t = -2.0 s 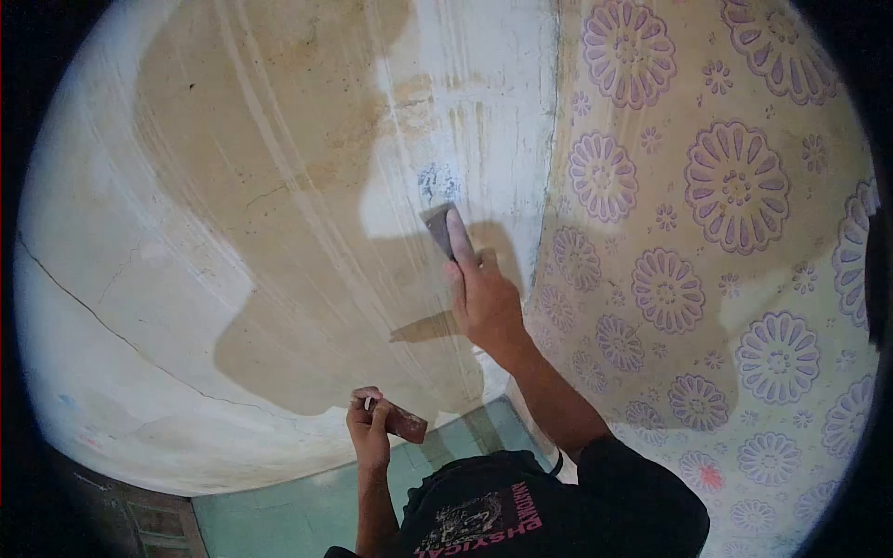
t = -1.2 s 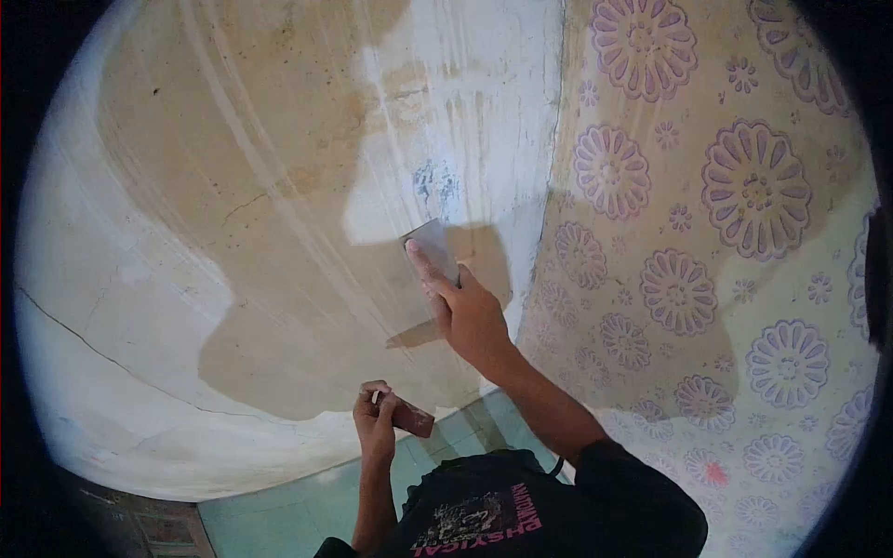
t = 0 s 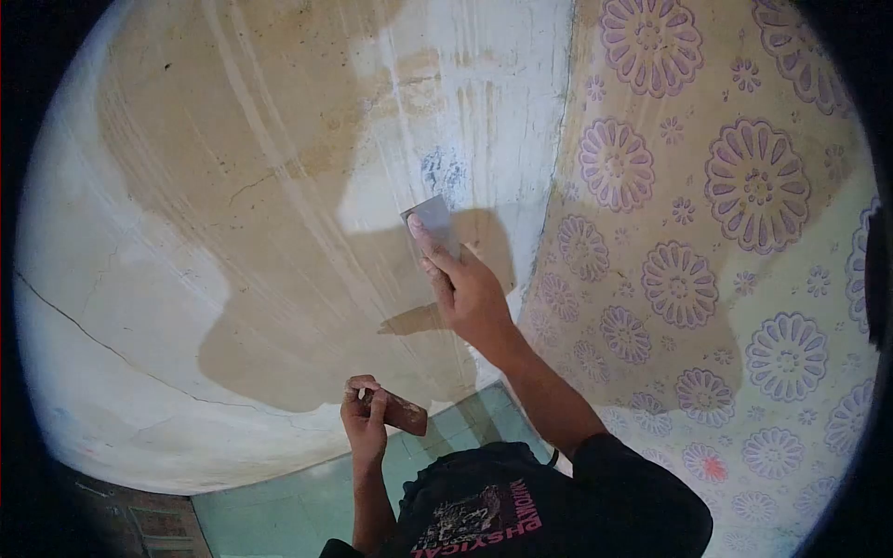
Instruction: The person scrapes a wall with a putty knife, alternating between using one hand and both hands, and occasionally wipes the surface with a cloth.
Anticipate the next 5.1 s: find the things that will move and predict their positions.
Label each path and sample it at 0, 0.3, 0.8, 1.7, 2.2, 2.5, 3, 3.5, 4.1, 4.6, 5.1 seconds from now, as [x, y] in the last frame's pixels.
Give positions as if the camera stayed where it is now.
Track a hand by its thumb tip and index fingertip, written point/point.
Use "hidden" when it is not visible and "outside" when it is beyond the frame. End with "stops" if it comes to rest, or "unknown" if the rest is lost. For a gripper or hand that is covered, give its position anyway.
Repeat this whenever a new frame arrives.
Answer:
putty knife with green and black handle: [440, 237] [443, 219] [440, 238] [441, 214] [439, 224] [439, 215] [443, 217] [452, 195] [443, 187] [437, 197] [445, 223]
scraper with brown wooden handle: [398, 413] [400, 418] [401, 413] [406, 414] [407, 415] [409, 417] [403, 419] [407, 418] [416, 415] [416, 414] [423, 408]
left hand: [383, 392]/[375, 387] [385, 399]/[379, 395] [386, 395]/[378, 390] [394, 396]/[386, 391] [395, 395]/[387, 390] [395, 395]/[388, 391] [392, 400]/[383, 396] [395, 402]/[388, 397] [405, 398]/[397, 393] [403, 394]/[394, 390] [413, 397]/[400, 385]
right hand: [431, 270]/[419, 225] [435, 258]/[422, 212] [430, 269]/[419, 224] [429, 252]/[417, 202] [429, 253]/[416, 205] [428, 242]/[416, 195] [435, 238]/[426, 189] [450, 224]/[439, 174] [436, 233]/[422, 186] [430, 233]/[415, 184] [446, 259]/[432, 205]

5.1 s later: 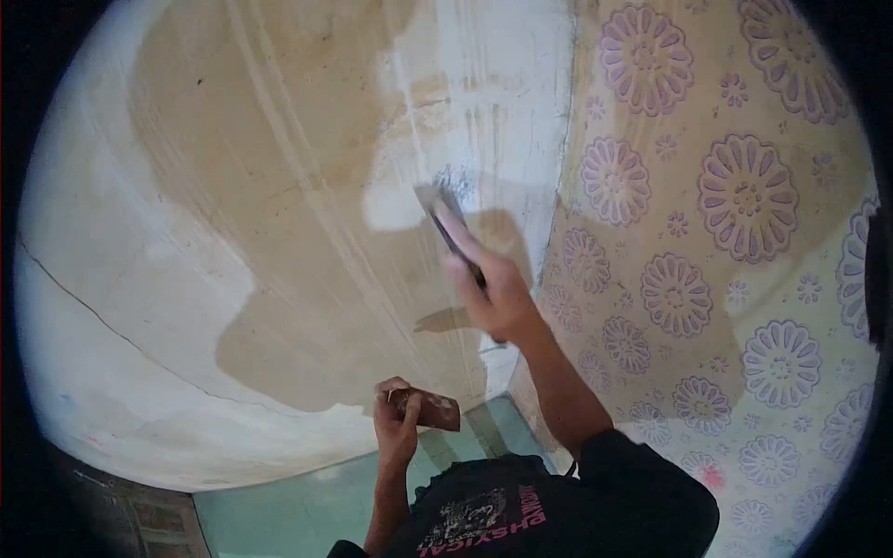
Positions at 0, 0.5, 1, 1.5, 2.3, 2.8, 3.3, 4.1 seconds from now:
putty knife with green and black handle: [453, 234] [484, 399] [486, 267] [478, 221] [472, 216] [474, 249] stops
scraper with brown wooden handle: [430, 409] [461, 438] [479, 341] [486, 312] [480, 310] [481, 325] [475, 329] [475, 335]
left hand: [420, 398]/[409, 386] [462, 417]/[460, 405] [470, 270]/[485, 286] [463, 227]/[478, 254] [459, 218]/[477, 250] [459, 244]/[476, 272] [453, 242]/[470, 276] [455, 247]/[468, 277]
right hand: [454, 267]/[442, 218] [484, 399]/[480, 407] [487, 266]/[491, 273] [477, 220]/[479, 225] [472, 211]/[470, 223] [473, 245]/[473, 255] [466, 250]/[467, 259] [464, 240]/[463, 250]

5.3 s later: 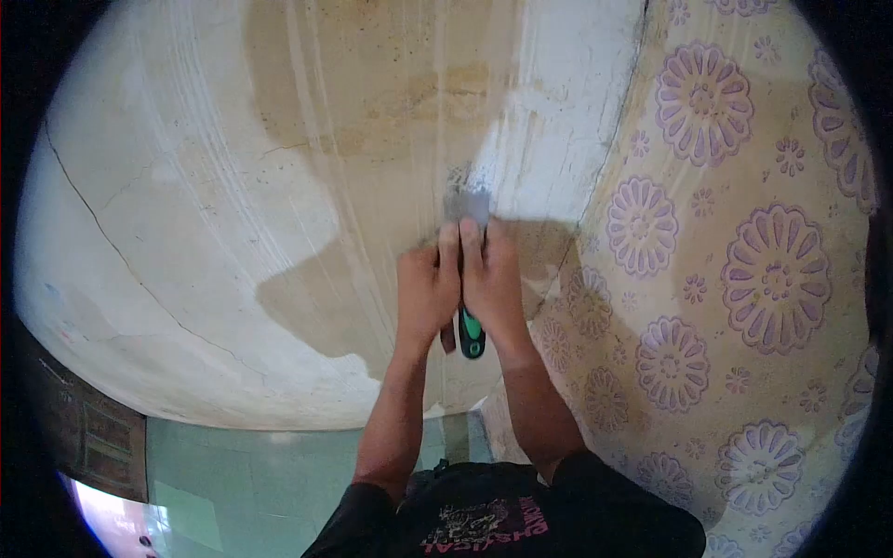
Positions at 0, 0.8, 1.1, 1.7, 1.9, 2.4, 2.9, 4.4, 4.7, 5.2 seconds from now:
putty knife with green and black handle: [469, 230] [468, 212] [470, 274] [470, 274] [468, 272] [470, 260] [467, 263] [464, 253] [464, 254] [465, 235]
scraper with brown wooden handle: [448, 329] [451, 320] [453, 358] [449, 353] [451, 350] [452, 342] [451, 347] [443, 340] [444, 341] [443, 331]
left hand: [454, 227]/[456, 266] [452, 209]/[458, 250] [456, 269]/[460, 297] [457, 270]/[457, 293] [458, 267]/[460, 290] [455, 255]/[454, 280] [455, 253]/[464, 289] [446, 238]/[455, 275] [452, 238]/[458, 277] [451, 227]/[458, 268]
right hand: [465, 225]/[465, 237] [470, 201]/[468, 210] [467, 265]/[467, 278] [470, 265]/[460, 278] [467, 265]/[458, 273] [468, 248]/[460, 258] [464, 256]/[460, 268] [460, 242]/[458, 261] [460, 243]/[458, 255] [462, 231]/[458, 245]

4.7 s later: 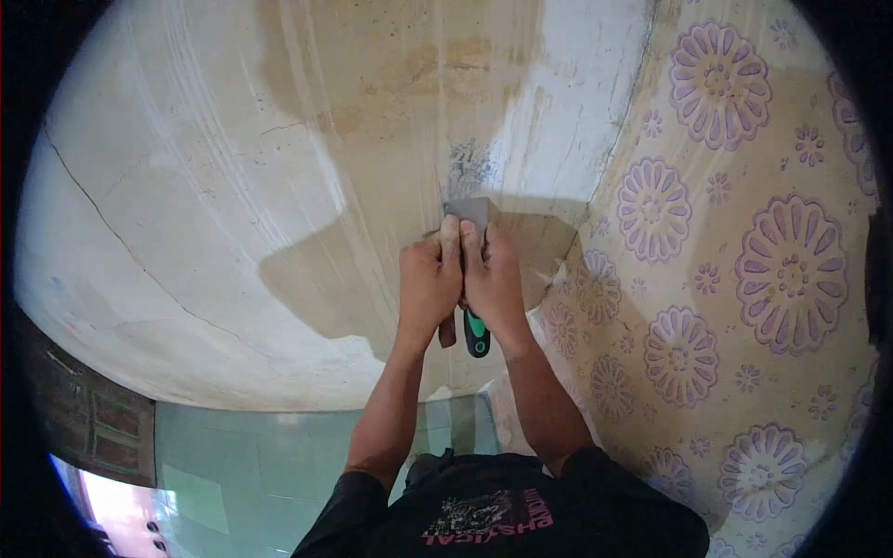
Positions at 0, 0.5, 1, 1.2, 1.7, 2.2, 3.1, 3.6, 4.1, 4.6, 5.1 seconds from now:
putty knife with green and black handle: [469, 234] [469, 214] [468, 222] [468, 222] [470, 213] [469, 293] [446, 366] [467, 264] [471, 259] [467, 266] [469, 241]
scraper with brown wooden handle: [446, 324] [445, 314] [443, 316] [441, 316] [443, 309] [450, 360] [396, 434] [430, 357] [450, 347] [448, 347] [447, 336]
left hand: [455, 218]/[462, 258] [454, 206]/[462, 248] [451, 204]/[463, 249] [451, 206]/[463, 251] [452, 193]/[466, 241] [459, 280]/[463, 316] [413, 382]/[426, 384] [454, 276]/[464, 296] [460, 257]/[468, 282] [458, 264]/[462, 285] [459, 247]/[463, 277]
right hand: [464, 223]/[463, 235] [466, 210]/[462, 225] [467, 210]/[467, 226] [463, 214]/[461, 234] [467, 202]/[466, 211] [468, 282]/[468, 298] [441, 367]/[434, 375] [470, 267]/[457, 281] [474, 257]/[464, 274] [466, 263]/[460, 278] [470, 247]/[465, 258]

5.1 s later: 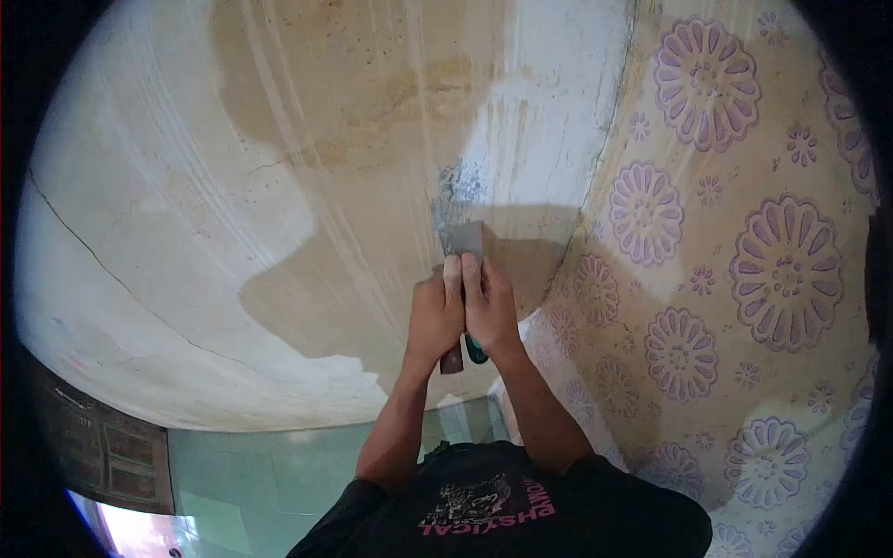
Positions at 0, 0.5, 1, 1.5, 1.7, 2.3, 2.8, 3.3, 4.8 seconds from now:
putty knife with green and black handle: [465, 257] [465, 275] [466, 273] [464, 274] [461, 258] [458, 252] [469, 272] [473, 261] [486, 256]
left hand: [455, 265]/[462, 292] [455, 276]/[463, 304] [454, 278]/[463, 302] [455, 277]/[461, 295] [453, 266]/[459, 290] [448, 259]/[458, 285] [460, 276]/[464, 294] [463, 265]/[468, 286] [476, 257]/[481, 279]
right hand: [466, 263]/[462, 273] [466, 275]/[462, 284] [465, 277]/[460, 292] [465, 275]/[459, 285] [461, 261]/[459, 270] [459, 255]/[457, 275] [470, 274]/[467, 280] [474, 264]/[472, 277] [488, 260]/[480, 271]

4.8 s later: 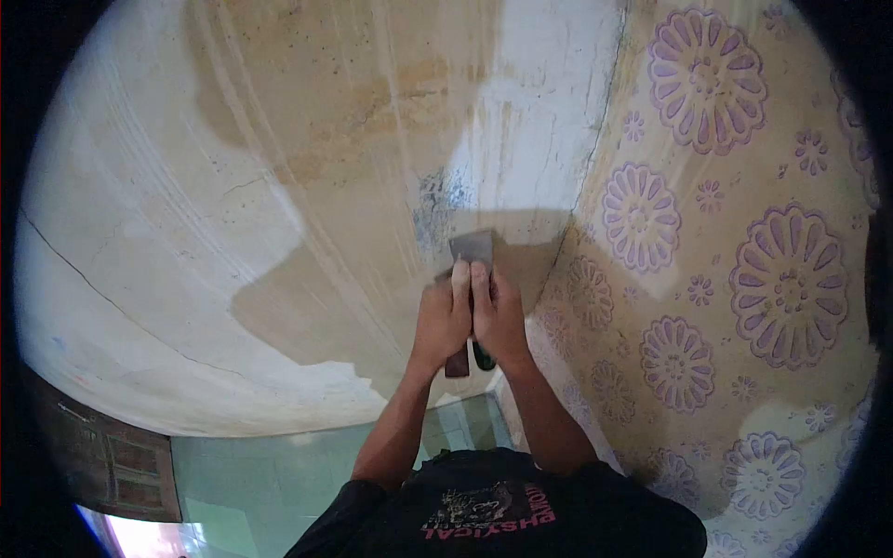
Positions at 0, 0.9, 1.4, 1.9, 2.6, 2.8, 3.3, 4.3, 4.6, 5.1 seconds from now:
putty knife with green and black handle: [474, 264] [480, 255] [478, 282] [480, 271] [475, 243] [476, 267] [470, 249] [466, 255] [461, 277] [456, 280]
left hand: [464, 266]/[470, 287] [471, 257]/[478, 282] [468, 283]/[476, 307] [470, 272]/[476, 294] [467, 243]/[478, 277] [464, 265]/[472, 288] [459, 251]/[469, 279] [452, 256]/[469, 288] [447, 273]/[462, 306] [442, 272]/[455, 301]
right hand: [476, 268]/[469, 279] [483, 264]/[476, 269] [478, 283]/[472, 294] [481, 276]/[477, 290] [476, 255]/[472, 267] [474, 270]/[471, 279] [471, 256]/[466, 268] [467, 260]/[460, 277] [464, 280]/[459, 296] [458, 281]/[453, 293]

